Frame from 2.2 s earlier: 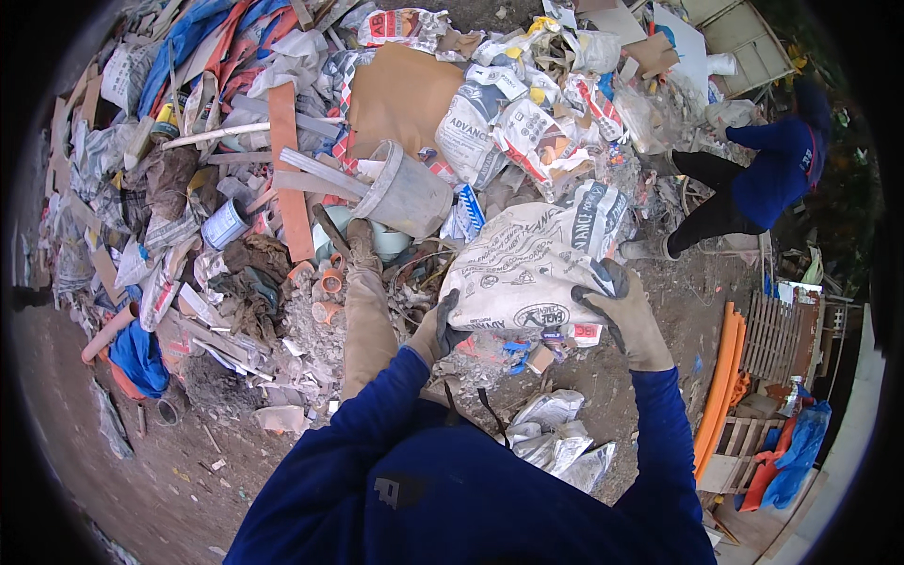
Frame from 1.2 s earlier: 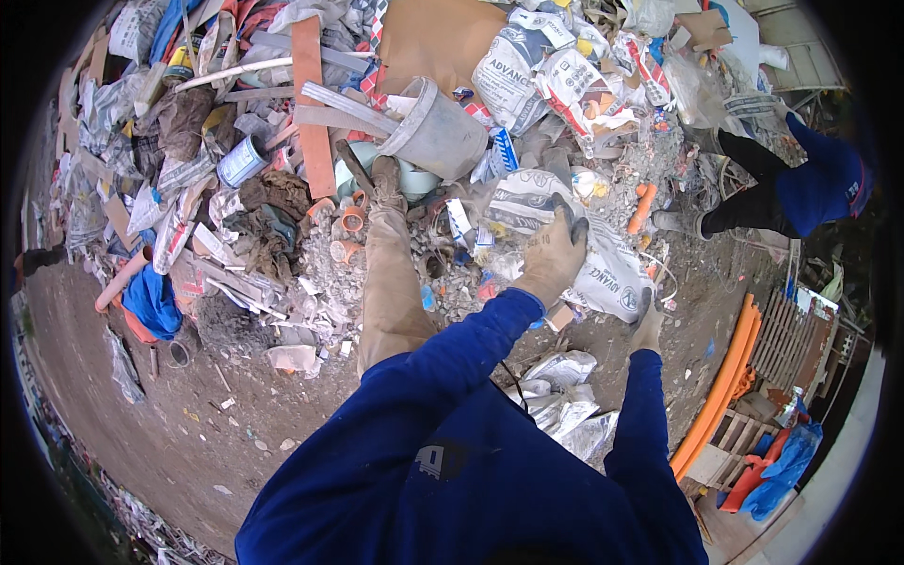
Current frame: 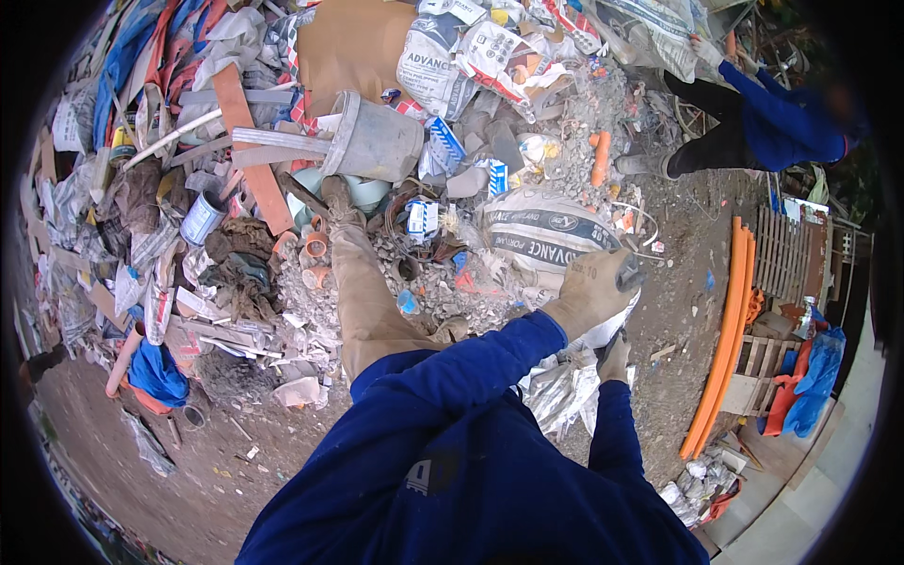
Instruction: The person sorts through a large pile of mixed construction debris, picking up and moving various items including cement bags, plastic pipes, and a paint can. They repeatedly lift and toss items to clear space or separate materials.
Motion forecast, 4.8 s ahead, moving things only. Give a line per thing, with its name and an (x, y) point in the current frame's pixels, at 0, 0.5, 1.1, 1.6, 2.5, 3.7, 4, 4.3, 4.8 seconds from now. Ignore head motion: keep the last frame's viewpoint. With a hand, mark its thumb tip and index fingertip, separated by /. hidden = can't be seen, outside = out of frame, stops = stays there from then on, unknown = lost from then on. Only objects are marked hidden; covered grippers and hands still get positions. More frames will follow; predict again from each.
white Advance cement bag: (554, 251) (556, 254) (552, 283) (546, 274) (542, 343) (533, 358) stops
left hand: (636, 283)/(625, 270) (645, 311)/(637, 293) (282, 285)/(282, 288) (312, 335)/(311, 331) (297, 329)/(298, 323) (324, 417)/(324, 410) (324, 437)/(317, 425) (341, 394)/(337, 386) (405, 344)/(401, 335)
right hand: (618, 330)/(613, 326) (599, 328)/(621, 307) (600, 314)/(607, 314) (601, 308)/(611, 296) (596, 398)/(598, 393) (547, 407)/(553, 394) (565, 380)/(572, 369) (553, 383)/(557, 376) (460, 292)/(472, 284)

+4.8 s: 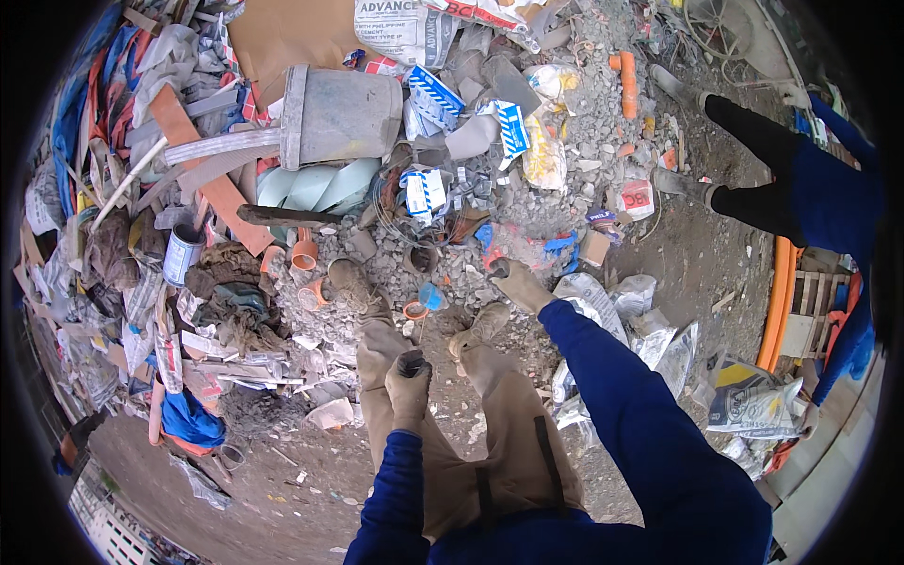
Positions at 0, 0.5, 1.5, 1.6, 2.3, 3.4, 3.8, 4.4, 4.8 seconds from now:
left hand: (427, 364)/(420, 353) (421, 333)/(419, 317) (412, 318)/(414, 311) (413, 319)/(415, 313) (393, 368)/(384, 358) (399, 502)/(396, 500) (378, 524)/(378, 522) (330, 526)/(331, 521) (362, 528)/(367, 524)
right hand: (490, 281)/(504, 266) (407, 202)/(435, 168) (468, 250)/(480, 237) (467, 272)/(481, 257) (571, 325)/(568, 321) (593, 367)/(592, 364) (492, 452)/(502, 439) (274, 348)/(282, 327) (196, 263)/(206, 244)

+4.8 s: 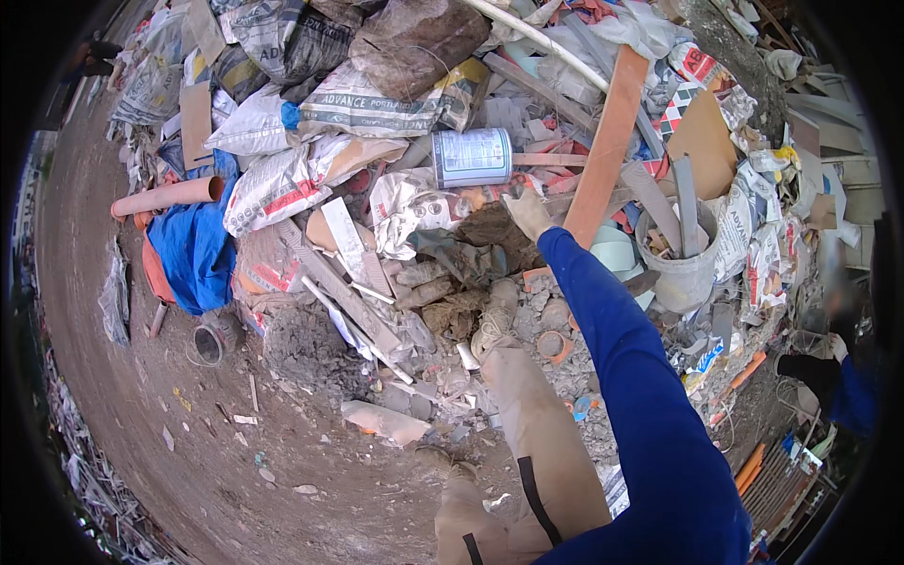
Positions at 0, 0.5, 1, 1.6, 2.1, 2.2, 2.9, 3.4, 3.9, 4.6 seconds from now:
paint can with stirring stick: (472, 157) (460, 167) (413, 272) (404, 500) (397, 482) (406, 449) (443, 161) stops
left hand: outside outside (377, 510)/(367, 496) outside outside outside outside outside/(299, 564) outside outside/(247, 562)
right hand: (502, 196)/(521, 195) (481, 181)/(502, 178) (425, 345)/(413, 316) outside outside outside (500, 544)/(505, 518) (555, 536)/(569, 524) (532, 460)/(554, 428) (343, 528)/(358, 508)

